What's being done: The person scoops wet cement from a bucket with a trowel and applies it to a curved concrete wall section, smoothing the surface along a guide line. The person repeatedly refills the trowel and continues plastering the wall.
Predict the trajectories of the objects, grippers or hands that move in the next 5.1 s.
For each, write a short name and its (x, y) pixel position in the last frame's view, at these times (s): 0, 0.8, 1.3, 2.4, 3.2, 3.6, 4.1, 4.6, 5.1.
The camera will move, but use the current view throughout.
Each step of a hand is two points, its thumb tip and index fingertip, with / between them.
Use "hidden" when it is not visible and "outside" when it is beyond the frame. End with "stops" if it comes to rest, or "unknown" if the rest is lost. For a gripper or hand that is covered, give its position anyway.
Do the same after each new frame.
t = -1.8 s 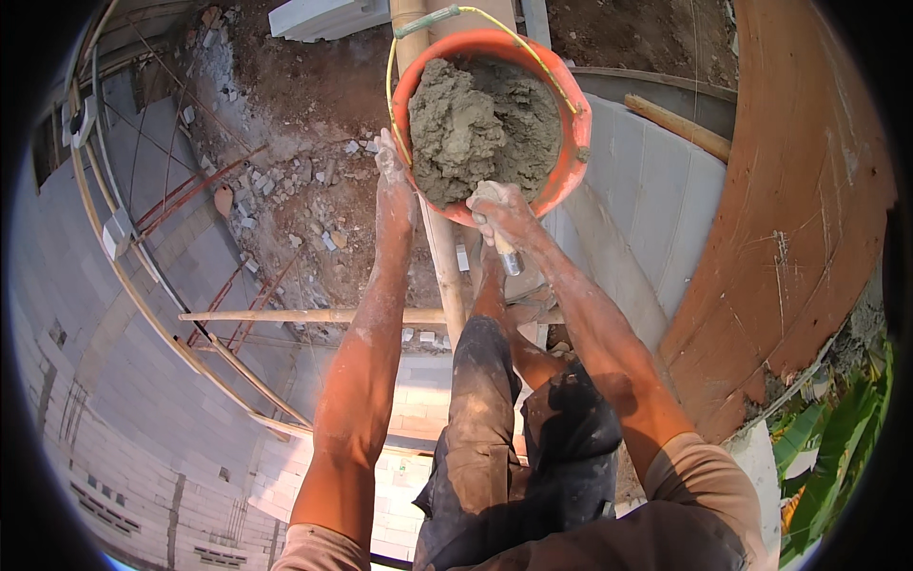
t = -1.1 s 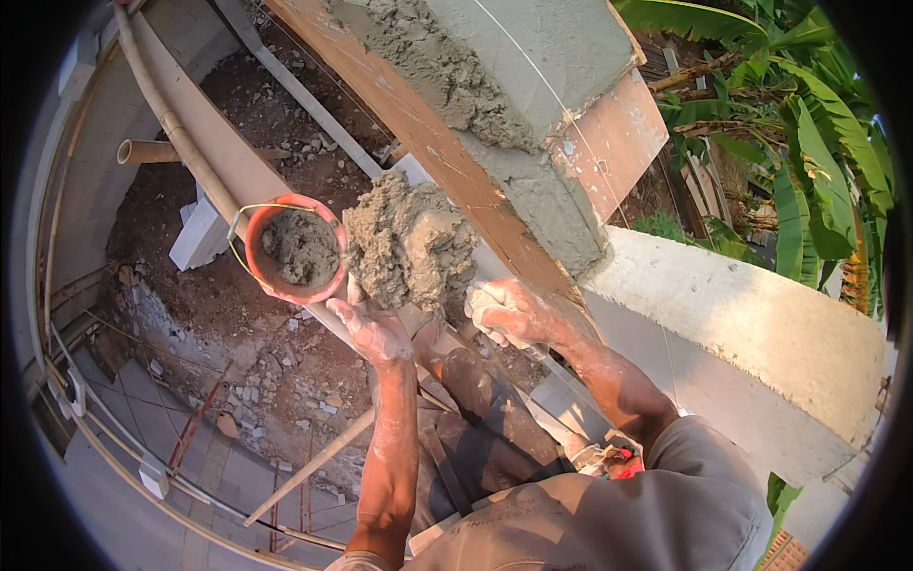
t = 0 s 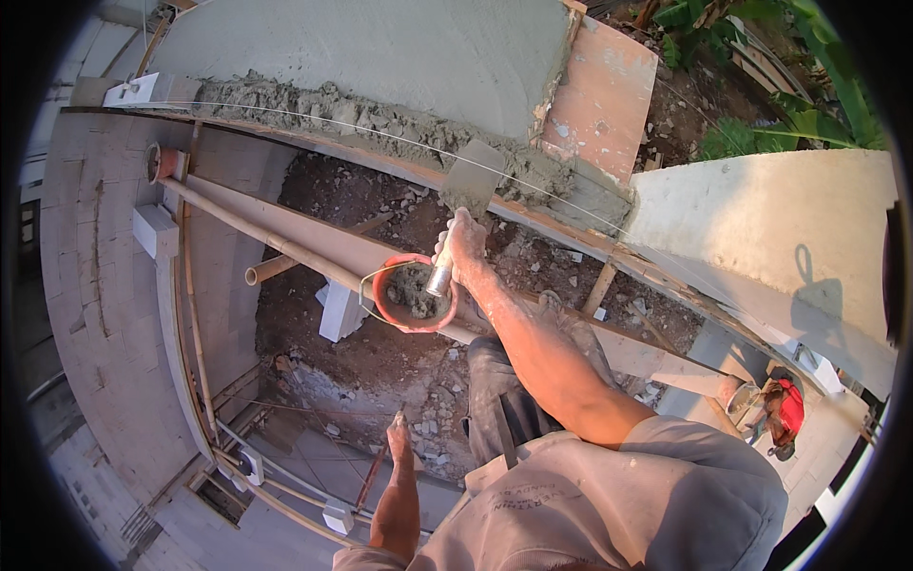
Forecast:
metal trowel: (465, 200) (556, 241) (473, 294) (417, 299) (448, 302) (434, 306) (483, 314) (615, 225) (601, 261)
left hand: (400, 415)/(407, 414) (408, 420)/(399, 416) (468, 385)/(457, 378) (409, 322)/(404, 322) (408, 317)/(403, 318) (402, 331)/(405, 327) (459, 329)/(467, 316) (541, 227)/(564, 216) (485, 284)/(497, 287)
right hand: (456, 211)/(445, 228) (551, 265)/(561, 262) (493, 316)/(497, 302) (444, 301)/(438, 298) (462, 312)/(466, 309) (448, 316)/(451, 314) (506, 333)/(509, 327) (613, 257)/(623, 237) (578, 290)/(577, 298)

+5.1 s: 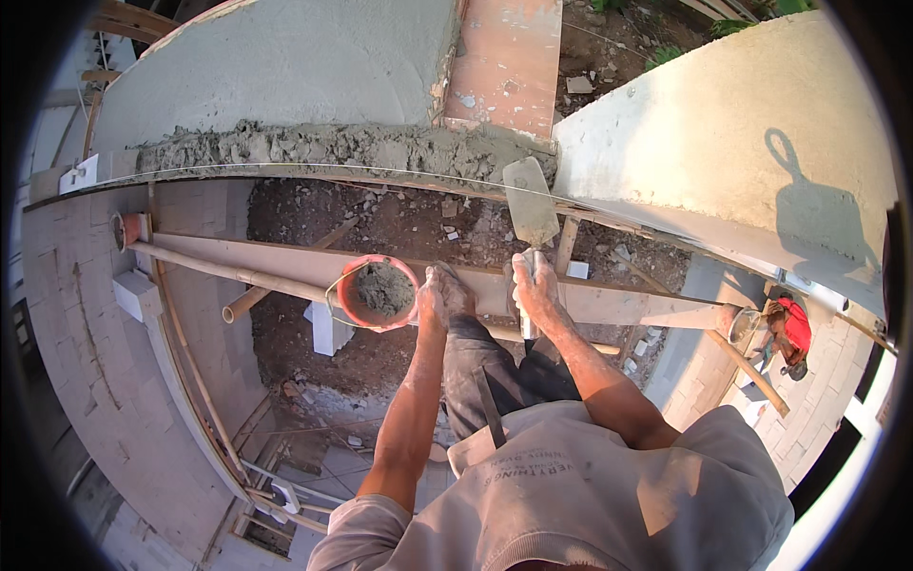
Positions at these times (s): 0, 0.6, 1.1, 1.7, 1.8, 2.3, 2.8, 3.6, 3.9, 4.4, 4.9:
metal trowel: (532, 223) (546, 203) (438, 293) (399, 287) (383, 281) (405, 293) (389, 311) (515, 191) (494, 186) (520, 198) (547, 200)
left hand: (427, 270)/(442, 270) (353, 320)/(360, 318) (424, 358)/(416, 354) (382, 324)/(380, 327) (381, 324)/(379, 326) (383, 324)/(379, 324) (413, 352)/(411, 351) (414, 405)/(413, 395) (365, 405)/(363, 393) (319, 369)/(317, 359) (344, 423)/(345, 415)
right hand: (513, 258)/(516, 266) (538, 216)/(536, 234) (459, 310)/(463, 298) (412, 281)/(411, 278) (401, 278)/(401, 275) (414, 295)/(422, 293) (404, 308)/(413, 309) (519, 213)/(523, 201) (468, 212)/(472, 216) (504, 217)/(500, 231) (521, 230)/(524, 225)

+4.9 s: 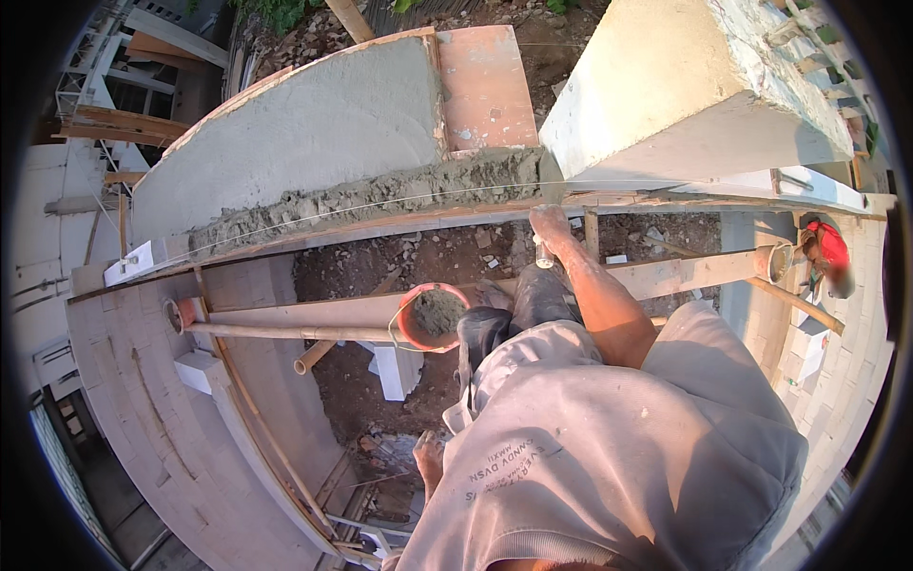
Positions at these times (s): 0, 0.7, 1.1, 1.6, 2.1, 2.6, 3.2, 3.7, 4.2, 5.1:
metal trowel: (548, 193) (542, 183) (520, 238) (586, 217) (451, 216) (457, 237) (549, 241) (457, 216) (608, 209) (460, 205)
left hand: (423, 429)/(422, 423) (404, 411)/(403, 405) (425, 409)/(420, 404) (528, 364)/(508, 347) (519, 349)/(497, 333) (520, 362)/(504, 346) (518, 395)/(515, 394) (512, 434)/(509, 430) (527, 427)/(528, 422) (538, 447)/(538, 441)
right hand: (535, 223)/(536, 219) (534, 203)/(538, 202) (523, 258)/(534, 255) (582, 229)/(584, 238) (439, 224)/(438, 243) (466, 253)/(476, 249) (556, 268)/(565, 262) (463, 231)/(469, 227) (615, 232)/(623, 226) (450, 223)/(458, 222)

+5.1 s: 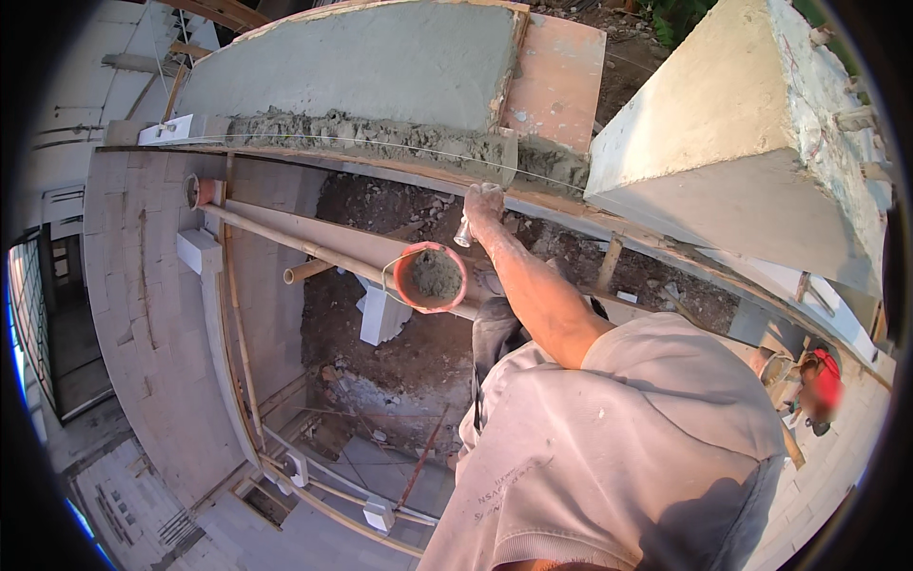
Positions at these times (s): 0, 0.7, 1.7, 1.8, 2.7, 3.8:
metal trowel: (491, 174) (560, 162) (535, 172) (508, 178) (423, 256) (427, 305)
left hand: (468, 432)/(471, 427) (474, 399)/(477, 394) (459, 401)/(461, 395) (475, 411)/(479, 407) (523, 352)/(506, 349) (484, 357)/(471, 350)
right hand: (474, 187)/(482, 189) (536, 189)/(548, 185) (523, 184)/(531, 180) (507, 190)/(514, 184) (451, 273)/(450, 257) (442, 295)/(444, 286)

